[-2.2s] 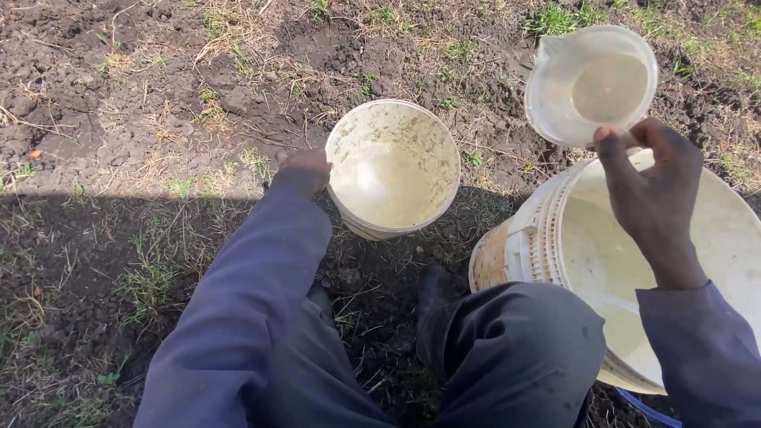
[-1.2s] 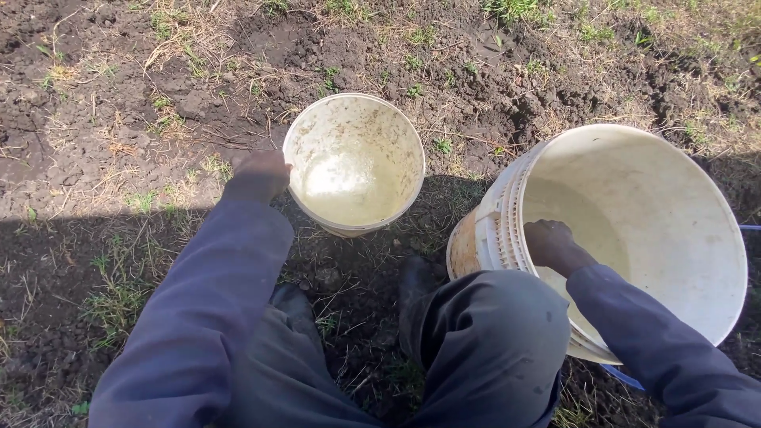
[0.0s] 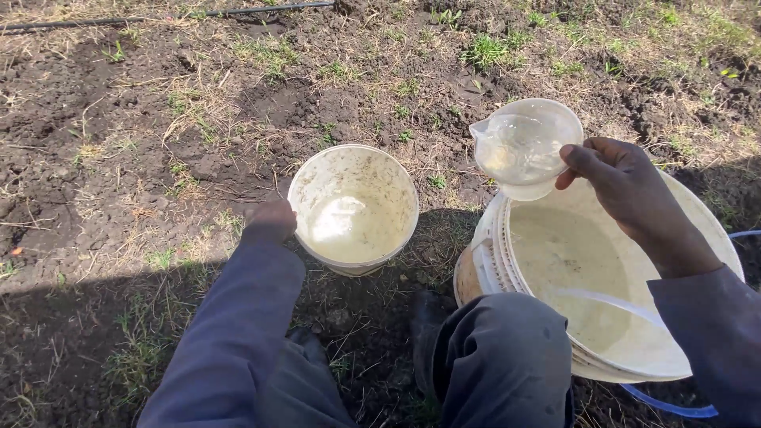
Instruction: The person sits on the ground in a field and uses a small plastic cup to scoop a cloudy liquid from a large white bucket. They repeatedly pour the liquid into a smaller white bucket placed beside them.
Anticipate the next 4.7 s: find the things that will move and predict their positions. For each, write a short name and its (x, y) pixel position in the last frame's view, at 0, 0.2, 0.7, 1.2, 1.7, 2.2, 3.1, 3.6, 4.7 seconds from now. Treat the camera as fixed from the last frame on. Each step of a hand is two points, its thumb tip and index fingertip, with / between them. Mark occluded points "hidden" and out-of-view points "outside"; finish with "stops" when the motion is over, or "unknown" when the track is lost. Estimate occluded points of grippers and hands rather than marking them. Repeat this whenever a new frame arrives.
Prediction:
translucent plastic measuring cup: (528, 147) (443, 153) (404, 117) (560, 122) (550, 246) (518, 240) (588, 171) (438, 166) (611, 189)
right hand: (563, 150)/(558, 178) (467, 157)/(484, 176) (411, 166)/(422, 167) (581, 144)/(583, 171) (579, 250)/(585, 252) (521, 260)/(529, 266) (629, 180)/(616, 204) (447, 174)/(463, 181) (633, 210)/(643, 239)

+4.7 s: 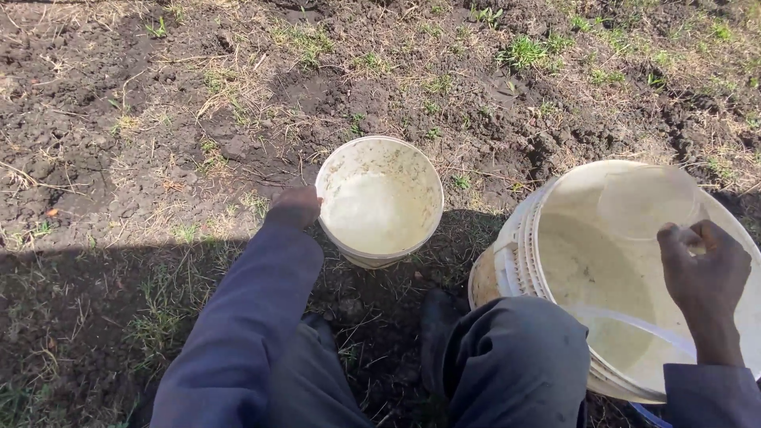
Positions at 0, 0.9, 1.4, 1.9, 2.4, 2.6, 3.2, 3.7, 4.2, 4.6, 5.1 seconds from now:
translucent plastic measuring cup: (646, 204) (545, 260) (601, 221) (559, 147) (437, 144) (407, 138) (655, 167) (541, 254) (549, 251) (556, 248) (645, 166)
right hand: (668, 228)/(675, 259) (549, 271)/(558, 285) (639, 239)/(628, 244) (597, 148)/(585, 176) (429, 187)/(445, 184) (417, 187)/(430, 183) (664, 203)/(653, 223) (556, 266)/(561, 269) (527, 271)/(538, 283) (577, 261)/(566, 272) (693, 186)/(675, 205)

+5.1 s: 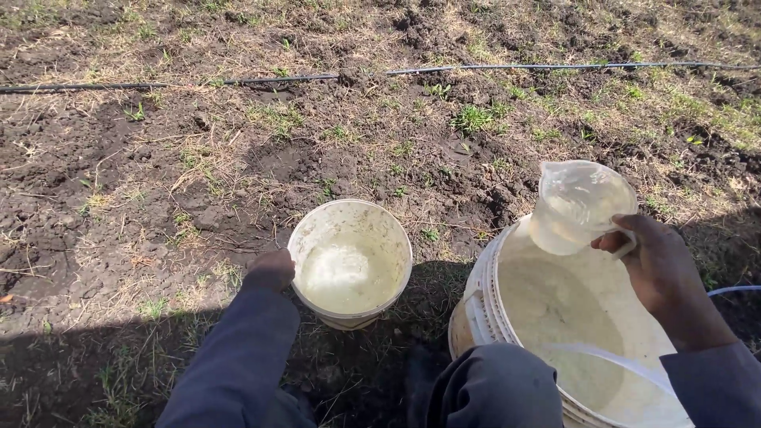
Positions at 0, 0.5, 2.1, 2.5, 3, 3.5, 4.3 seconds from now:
translucent plastic measuring cup: (579, 206) (408, 223) hidden (550, 271) (496, 298) (511, 285) (514, 194)
right hand: (620, 220)/(610, 237) (427, 227)/(454, 240) unknown

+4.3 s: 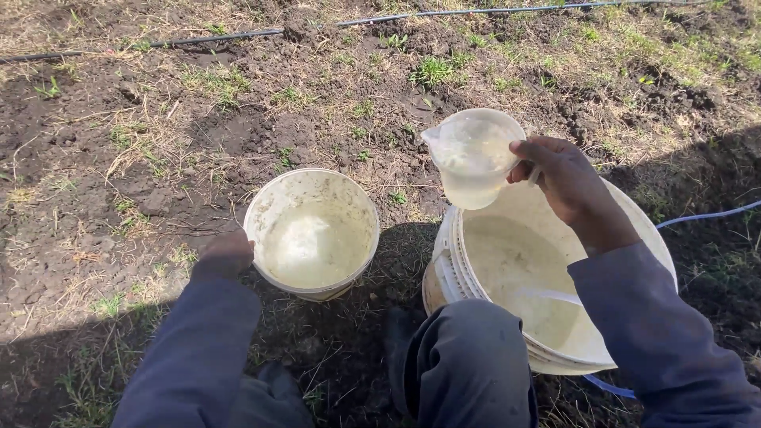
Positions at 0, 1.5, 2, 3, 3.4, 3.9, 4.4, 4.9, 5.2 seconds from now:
translucent plastic measuring cup: (477, 156) (522, 219) (474, 259) (531, 212) (504, 161) (376, 172) (388, 149) (500, 225) (479, 255)
left hand: (253, 244)/(241, 247) (254, 247)/(245, 252) (250, 247)/(238, 248) (245, 250)/(241, 253) (243, 253)/(242, 252) (250, 248)/(243, 249) (250, 248)/(239, 249) (241, 257)/(239, 260) (248, 252)/(235, 254)
right hand: (511, 147)/(513, 161) (548, 226)/(556, 242) (489, 277)/(493, 276) (564, 221)/(556, 229) (542, 160)/(538, 184) (376, 202)/(392, 200) (394, 194)/(413, 198) (524, 231)/(541, 249) (487, 260)/(493, 261)

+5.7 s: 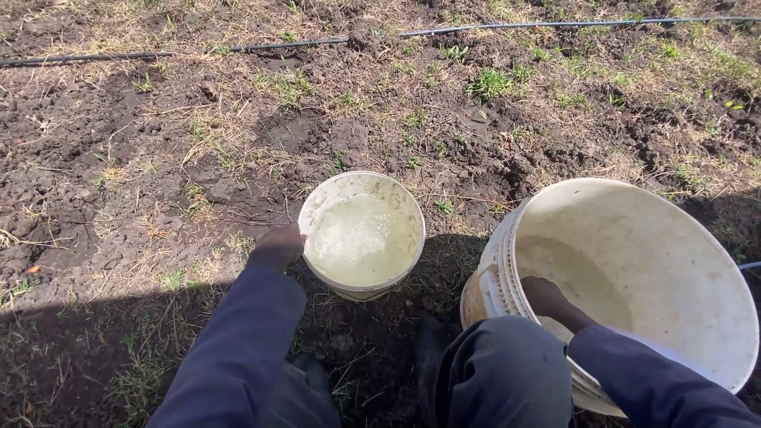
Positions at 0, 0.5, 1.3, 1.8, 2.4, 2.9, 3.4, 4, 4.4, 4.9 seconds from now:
translucent plastic measuring cup: (537, 266) (544, 260) (470, 187) (419, 151) (574, 153) (549, 275) (546, 268) (542, 259) (581, 203) (435, 196)
right hand: (516, 296)/(520, 298) (574, 274)/(568, 279) (496, 190)/(502, 216) (419, 196)/(431, 194) (595, 177)/(584, 200) (569, 276)/(578, 280) (525, 301)/(533, 307) (568, 273)/(557, 281) (620, 214)/(603, 228) (449, 202)/(464, 208)

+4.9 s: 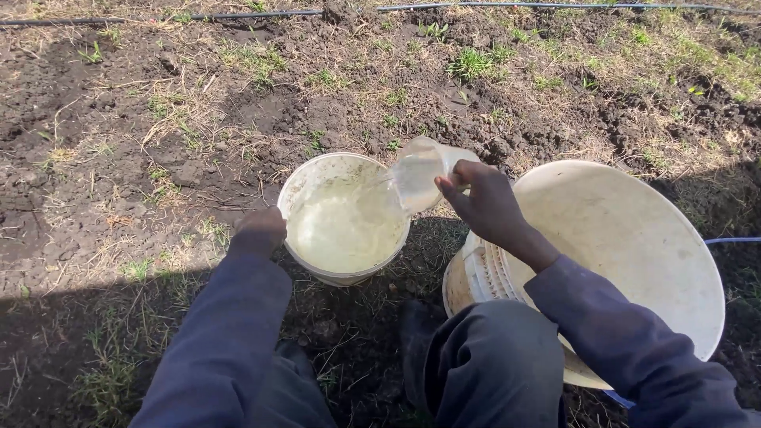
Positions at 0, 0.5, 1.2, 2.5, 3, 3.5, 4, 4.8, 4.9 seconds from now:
translucent plastic measuring cup: (428, 176) (404, 127) (560, 231) hidden (572, 192) (445, 176) (408, 126) (542, 250) (531, 259)
right hand: (443, 182)/(457, 188) (408, 178)/(423, 177) (587, 238)/(599, 259) (528, 255)/(519, 277) (608, 206)/(598, 214) (475, 169)/(479, 192) (404, 180)/(419, 179) (568, 251)/(582, 273) (548, 261)/(567, 277)

